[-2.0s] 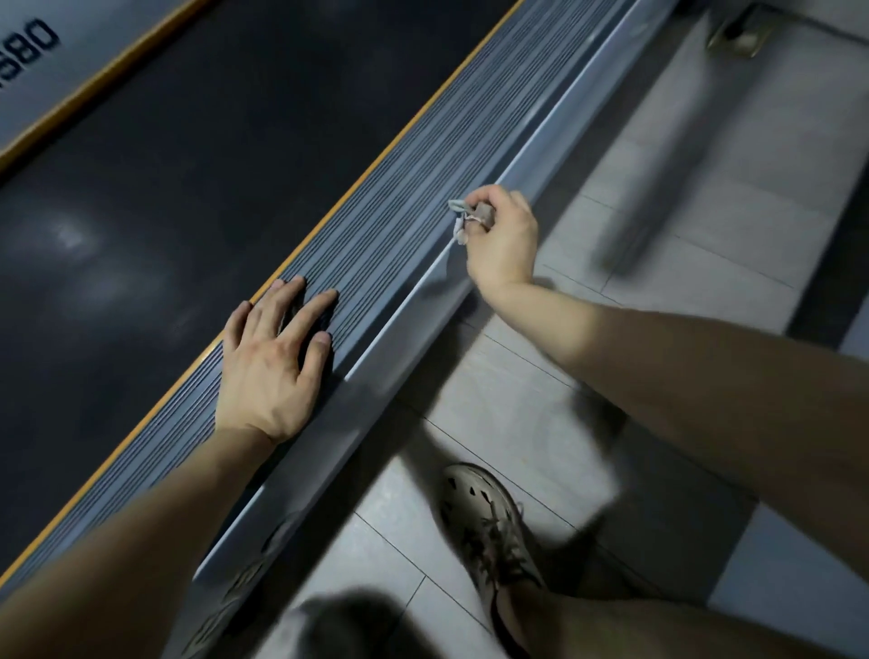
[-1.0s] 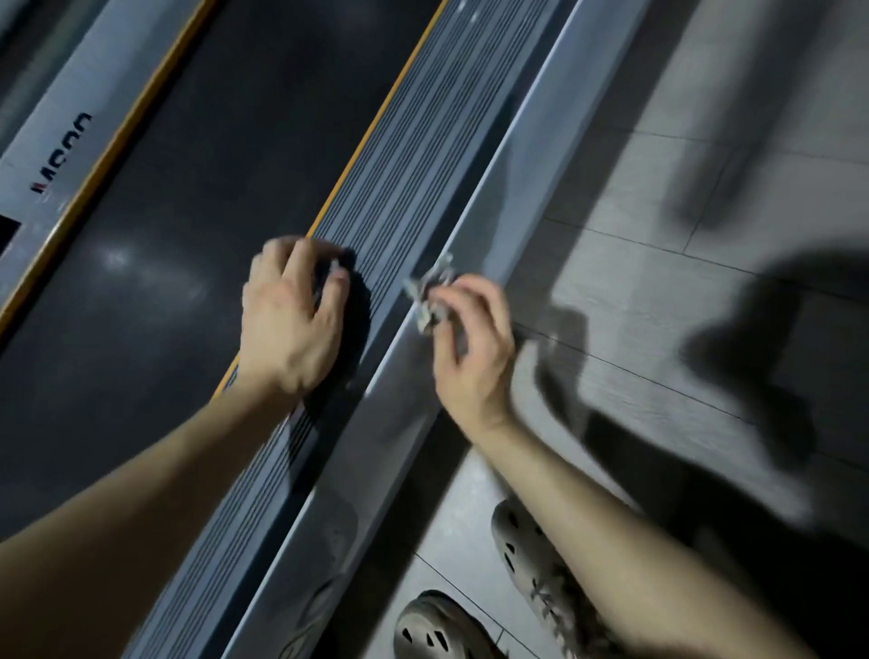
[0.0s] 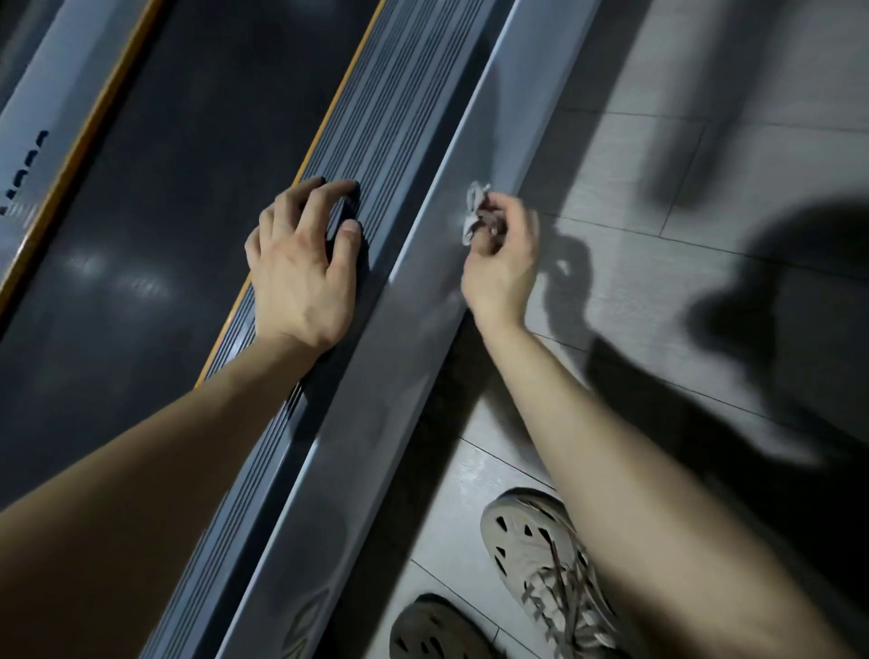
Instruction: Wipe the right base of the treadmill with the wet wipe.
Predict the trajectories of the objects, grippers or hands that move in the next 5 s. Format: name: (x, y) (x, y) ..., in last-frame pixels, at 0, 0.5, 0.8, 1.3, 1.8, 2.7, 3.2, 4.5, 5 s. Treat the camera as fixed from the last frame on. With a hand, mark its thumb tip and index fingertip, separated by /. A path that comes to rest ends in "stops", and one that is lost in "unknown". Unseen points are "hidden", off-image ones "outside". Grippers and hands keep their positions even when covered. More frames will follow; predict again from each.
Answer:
crumpled white wet wipe: (478, 215) (484, 265) (367, 410) (371, 348) (404, 262) (515, 123) (533, 149) (467, 152) (476, 196)
left hand: (346, 224)/(351, 187) (345, 224)/(350, 186) (346, 223)/(350, 187) (347, 221)/(350, 186) (351, 221)/(352, 189) (379, 135)/(380, 119) (426, 82)/(435, 38) (424, 88)/(434, 46) (424, 86)/(433, 48)
right hand: (488, 242)/(484, 200) (497, 281)/(489, 255) (389, 417)/(376, 397) (383, 375)/(359, 350) (418, 286)/(396, 246) (525, 150)/(516, 113) (542, 170)/(533, 129) (483, 189)/(460, 144) (483, 198)/(473, 189)

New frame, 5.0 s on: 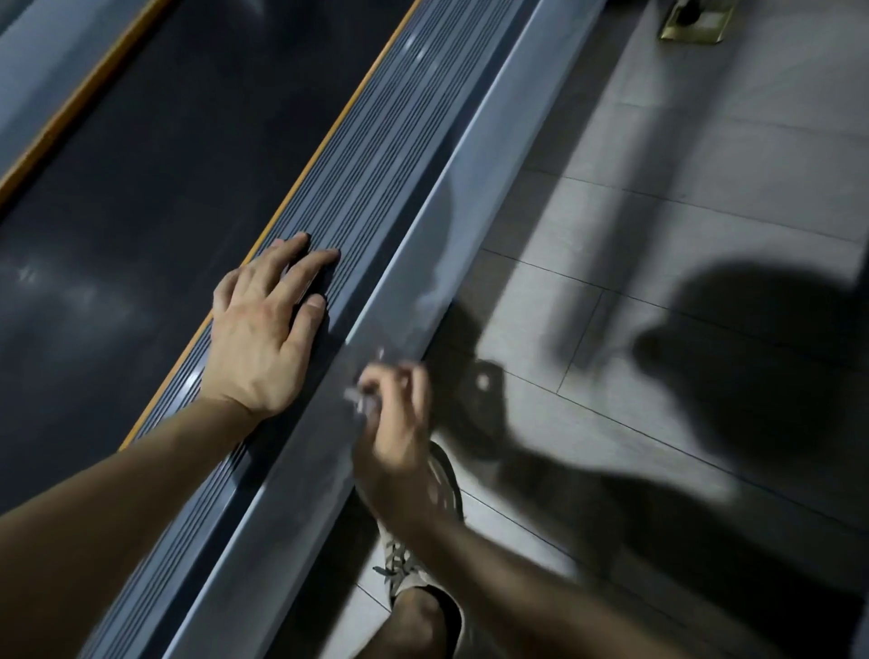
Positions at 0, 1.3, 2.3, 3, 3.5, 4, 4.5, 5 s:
crumpled white wet wipe: (364, 394) (409, 253) (454, 188) (526, 60) (516, 96) (493, 197) (482, 246) (513, 162)
left hand: (315, 295)/(332, 252) (327, 178)/(340, 144) (411, 124)/(415, 97) (465, 37)/(470, 9) (464, 40)/(469, 11) (483, 36)/(472, 11) stops
right hand: (371, 397)/(362, 386) (425, 283)/(410, 232) (457, 225)/(442, 177) (531, 88)/(523, 48) (515, 127)/(512, 78) (481, 208)/(491, 173) (474, 264)/(482, 228) (507, 183)/(513, 145)

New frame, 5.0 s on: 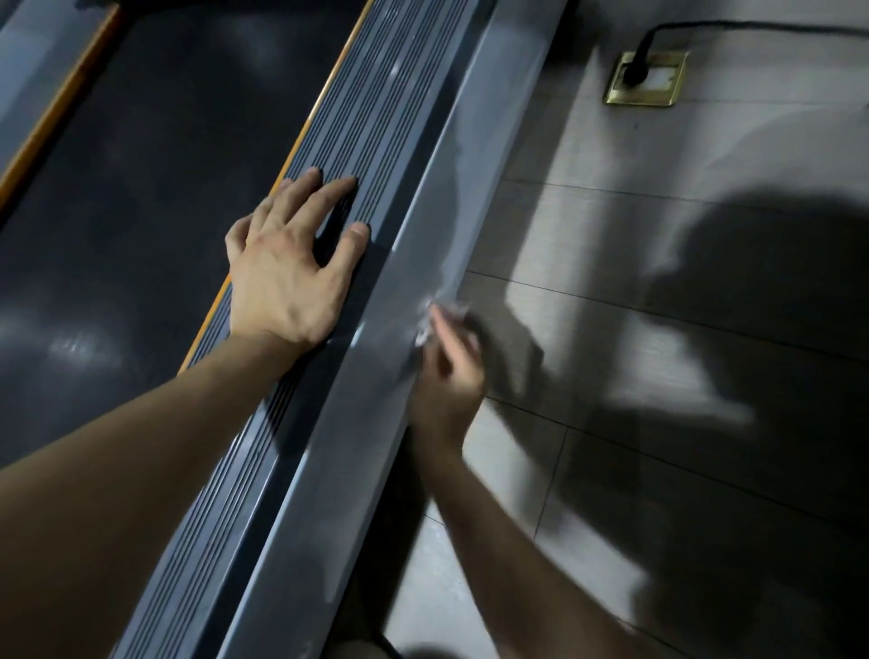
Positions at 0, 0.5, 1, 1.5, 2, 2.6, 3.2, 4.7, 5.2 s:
crumpled white wet wipe: (434, 322) (464, 171) (413, 253) (437, 215) (419, 226) (466, 113) (494, 156) (551, 190) (527, 103)
left hand: (354, 220)/(344, 176) (358, 219)/(347, 176) (358, 222)/(344, 176) (358, 225)/(345, 179) (412, 88)/(414, 57) (420, 84)/(423, 42) (418, 84)/(424, 42) (422, 83)/(424, 42) (458, 13)/outside
right hand: (432, 343)/(431, 306) (470, 194)/(468, 150) (424, 268)/(417, 233) (446, 228)/(443, 203) (434, 245)/(417, 202) (476, 141)/(467, 99) (492, 175)/(490, 144) (544, 198)/(568, 165) (519, 112)/(544, 78)

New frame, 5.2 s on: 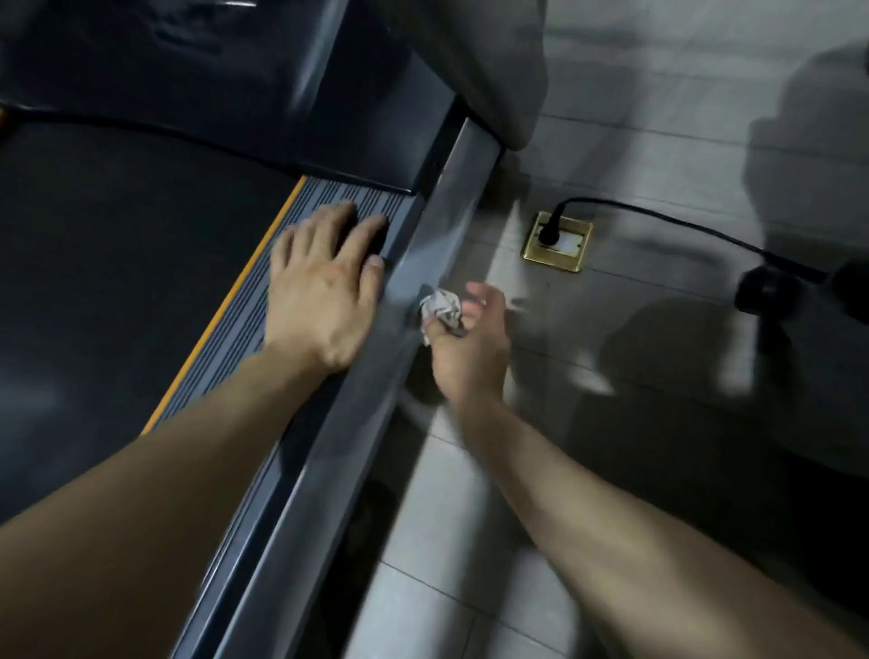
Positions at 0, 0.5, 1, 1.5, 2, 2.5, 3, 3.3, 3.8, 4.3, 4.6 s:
crumpled white wet wipe: (441, 310) (469, 222) (456, 243) (424, 225) (446, 178) (460, 160) (441, 272) (480, 200) (466, 239) (481, 137) (495, 159)
left hand: (370, 257)/(371, 221) (370, 259)/(375, 215) (370, 257)/(378, 215) (366, 259)/(378, 214) (368, 259)/(377, 215) (367, 258)/(379, 215) (368, 259)/(379, 215) (368, 257)/(378, 215) (377, 236)/(369, 225) (383, 235)/(399, 174) (383, 233)/(398, 173)
right hand: (433, 317)/(458, 290) (469, 232)/(466, 215) (455, 246)/(459, 227) (434, 235)/(423, 218) (453, 185)/(452, 167) (470, 183)/(468, 173) (442, 288)/(447, 265) (480, 214)/(481, 205) (471, 241)/(470, 235) (488, 155)/(491, 132) (494, 173)/(495, 175)

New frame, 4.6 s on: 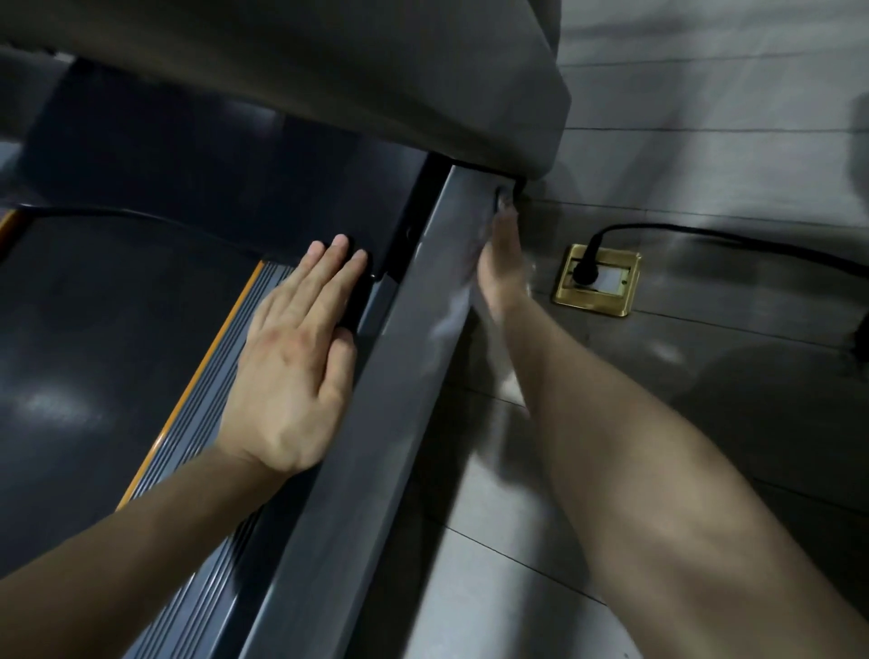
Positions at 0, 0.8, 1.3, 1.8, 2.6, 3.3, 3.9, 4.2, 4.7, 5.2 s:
crumpled white wet wipe: (504, 198) (429, 277) (364, 193) (370, 178) (201, 529) outside hidden hidden hidden hidden
left hand: (339, 334)/(357, 253) (339, 326)/(326, 274) (291, 404)/(307, 341) (288, 405)/(309, 341) outside/(149, 596) unknown
right hand: (503, 217)/(508, 214) (444, 293)/(437, 274) (362, 255)/(363, 200) (336, 235)/(365, 179) (207, 594)/(208, 531) outside unknown

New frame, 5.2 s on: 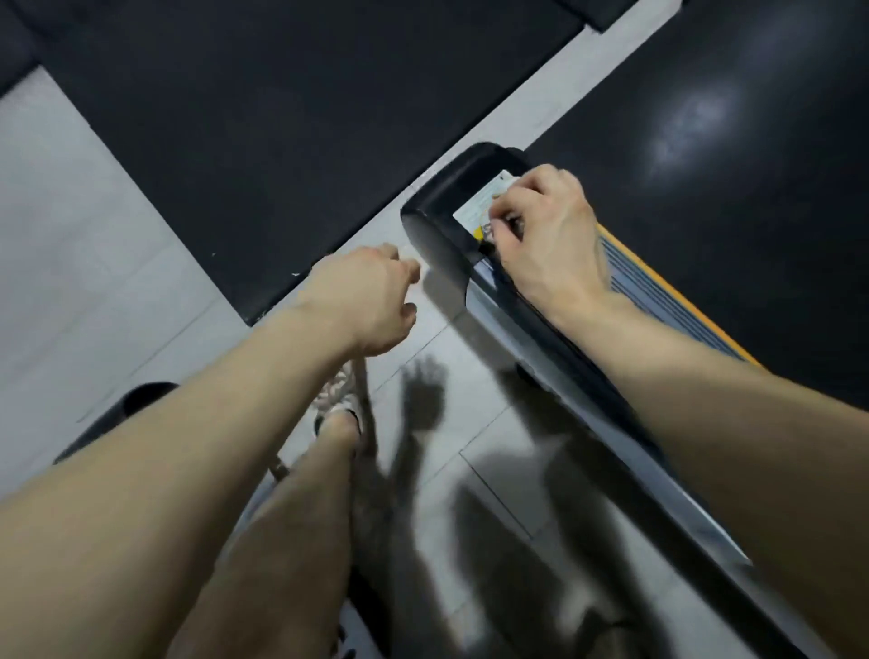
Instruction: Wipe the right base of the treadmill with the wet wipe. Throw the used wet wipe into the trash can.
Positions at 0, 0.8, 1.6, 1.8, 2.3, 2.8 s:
crumpled white wet wipe: (500, 224) outside hidden hidden hidden hidden
left hand: (413, 296)/(416, 269) outside unknown
right hand: (503, 219)/(501, 221) outside unknown

